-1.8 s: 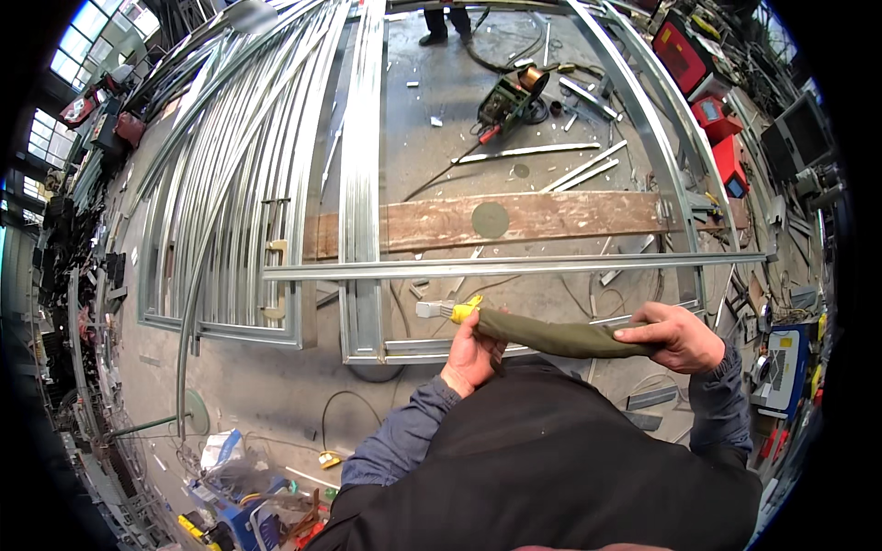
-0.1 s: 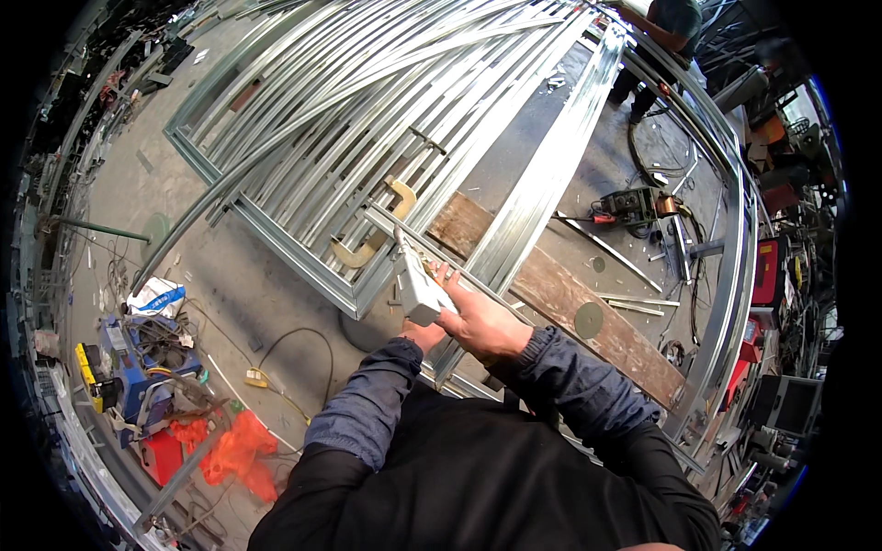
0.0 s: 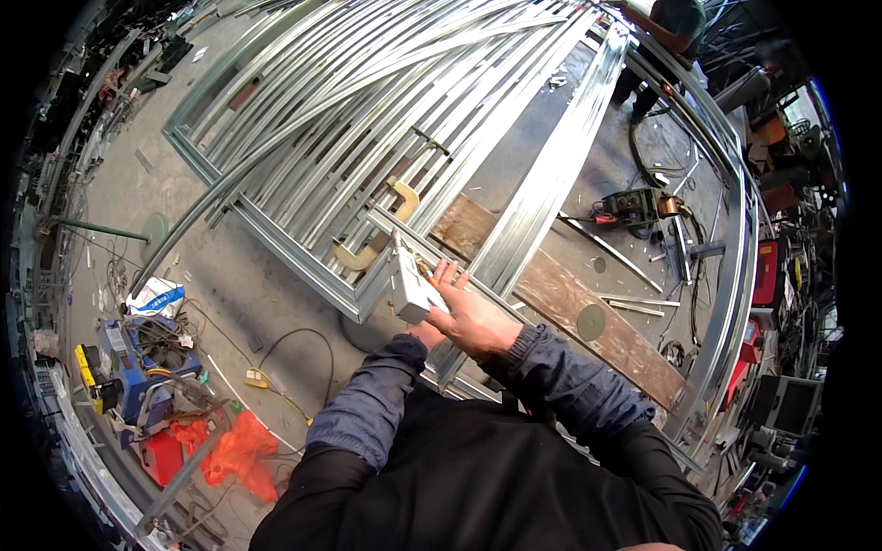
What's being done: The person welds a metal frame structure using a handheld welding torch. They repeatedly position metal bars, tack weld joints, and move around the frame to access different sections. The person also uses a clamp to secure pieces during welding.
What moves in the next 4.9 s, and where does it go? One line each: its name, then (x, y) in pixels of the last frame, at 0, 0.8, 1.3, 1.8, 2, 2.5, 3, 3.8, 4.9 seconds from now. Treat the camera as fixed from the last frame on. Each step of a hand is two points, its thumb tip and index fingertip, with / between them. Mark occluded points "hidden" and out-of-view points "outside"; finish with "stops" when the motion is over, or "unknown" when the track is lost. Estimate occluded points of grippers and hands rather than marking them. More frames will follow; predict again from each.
silver handheld welding torch with yellow-taped grip and sleeved cable: (412, 285) (393, 277) (393, 277) (394, 279) (396, 279) (416, 284) (542, 202) (458, 217) (459, 220)
left hand: (443, 293)/(453, 269) (468, 304)/(471, 271) (461, 301)/(466, 267) (456, 301)/(463, 267) (456, 301)/(465, 268) (461, 303)/(470, 274) (450, 309)/(467, 277) (464, 312)/(472, 287) (462, 311)/(475, 285)
right hand: (427, 314)/(433, 290) (408, 303)/(425, 276) (406, 303)/(425, 284) (407, 304)/(427, 279) (410, 303)/(428, 277) (436, 308)/(434, 286) (563, 211)/(527, 232) (471, 221)/(457, 248) (473, 224)/(458, 250)

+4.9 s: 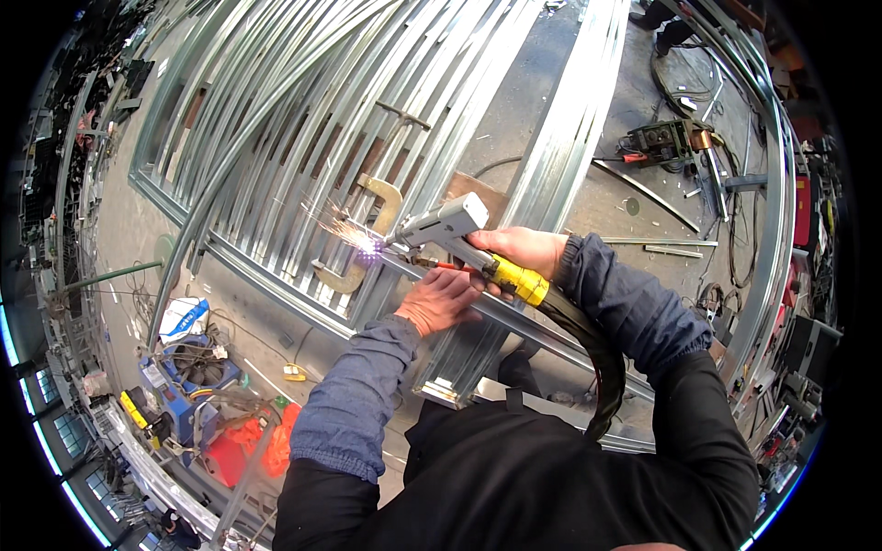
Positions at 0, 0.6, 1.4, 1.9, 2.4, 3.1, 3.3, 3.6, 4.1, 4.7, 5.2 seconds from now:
silver handheld welding torch with yellow-taped grip and sleeved cable: (451, 227) (454, 231) (593, 375) (557, 407) stops
right hand: (468, 233)/(455, 265) (474, 235)/(460, 270) (607, 402)/(590, 383) (569, 434)/(573, 407) (560, 438)/(571, 418) (561, 437)/(570, 419) unknown

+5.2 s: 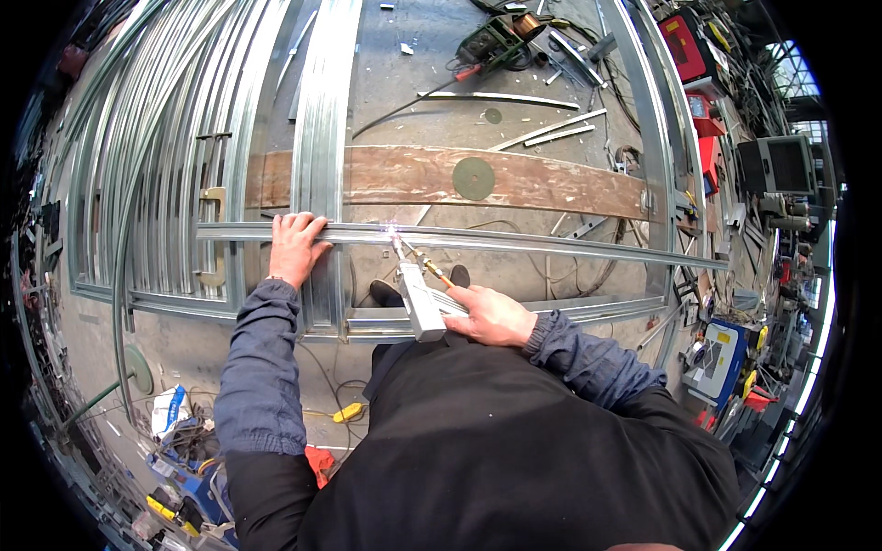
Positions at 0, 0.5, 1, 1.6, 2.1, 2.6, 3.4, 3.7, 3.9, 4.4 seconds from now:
silver handheld welding torch with yellow-taped grip and sleeved cable: (423, 300) (423, 300) (425, 301) (429, 302) (432, 301) (492, 282) (458, 190) (453, 191) (454, 192) (460, 194)
left hand: (326, 245)/(324, 219) (326, 245)/(323, 219) (325, 245)/(323, 220) (324, 245)/(323, 219) (323, 246)/(322, 219) (340, 259)/(325, 239) (455, 299)/(446, 290) stops
right hand: (446, 322)/(452, 300) (447, 322)/(450, 300) (448, 322)/(454, 301) (451, 323)/(457, 300) (455, 322)/(462, 301) (519, 297)/(496, 283) (474, 182)/(475, 220) (469, 186)/(474, 222) (470, 187)/(475, 222) (476, 190)/(481, 223)

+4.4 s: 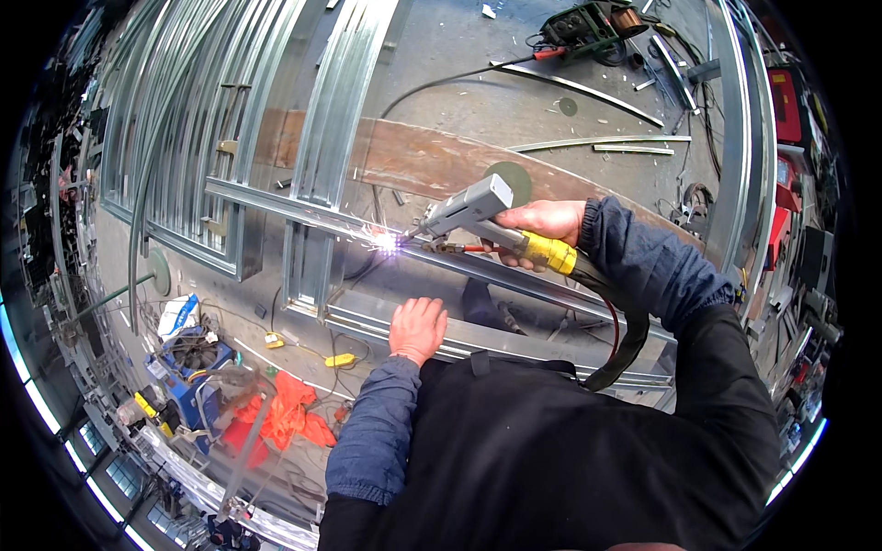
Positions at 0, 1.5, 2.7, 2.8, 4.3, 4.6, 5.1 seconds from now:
silver handheld welding torch with yellow-taped grip and sleeved cable: (473, 212) (618, 395) (611, 379) stops
left hand: (444, 314)/(440, 302) (484, 311)/(491, 290) (573, 301)/(582, 282) stops
right hand: (491, 214)/(487, 252) (622, 420)/(624, 389) (619, 400)/(623, 383) stops

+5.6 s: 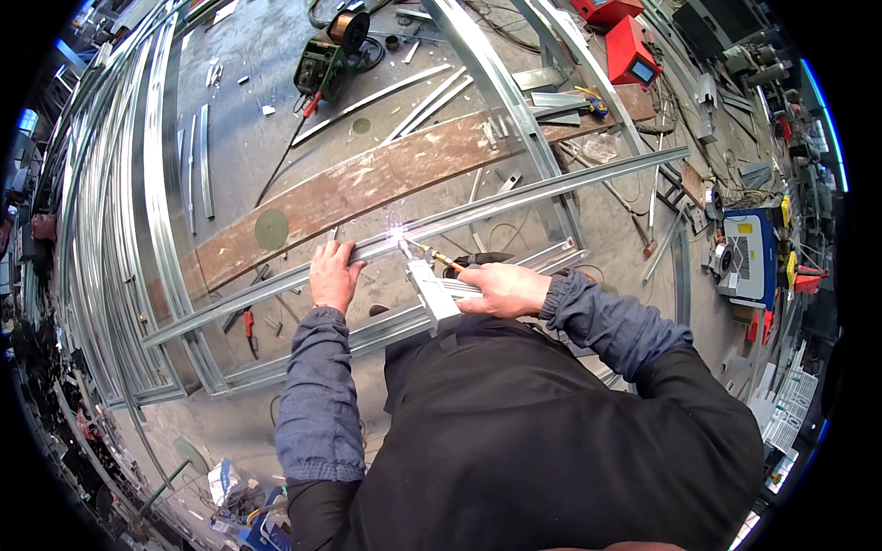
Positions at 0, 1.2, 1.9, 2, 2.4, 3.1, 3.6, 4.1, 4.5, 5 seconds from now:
silver handheld welding torch with yellow-taped grip and sleeved cable: (436, 293) (433, 188) (431, 184) (432, 183) (432, 188) (437, 188) (439, 186) stops
right hand: (462, 307)/(471, 287) (453, 179)/(461, 200) (445, 172)/(461, 197) (447, 173)/(463, 198) (447, 177)/(457, 205) (454, 179)/(466, 204) (457, 178)/(467, 204) (459, 178)/(472, 201) stops

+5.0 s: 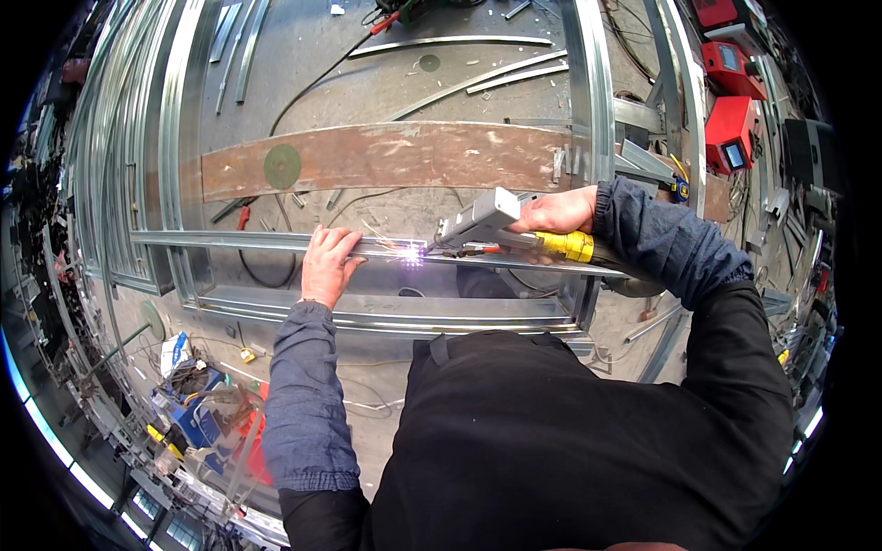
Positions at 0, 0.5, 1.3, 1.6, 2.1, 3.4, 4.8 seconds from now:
silver handheld welding torch with yellow-taped grip and sleeved cable: (481, 220) (526, 249) (576, 370) (605, 362) (614, 344) (612, 333) (617, 333)
left hand: (360, 261)/(358, 235) (362, 258)/(359, 233) (403, 261)/(400, 226) (518, 293)/(536, 263) (560, 262)/(567, 240) stops
right hand: (506, 228)/(508, 252) (557, 265)/(536, 273) (573, 398)/(573, 374) (605, 389)/(610, 366) (623, 368)/(626, 346) (623, 356)/(625, 336) (628, 356)/(628, 335)

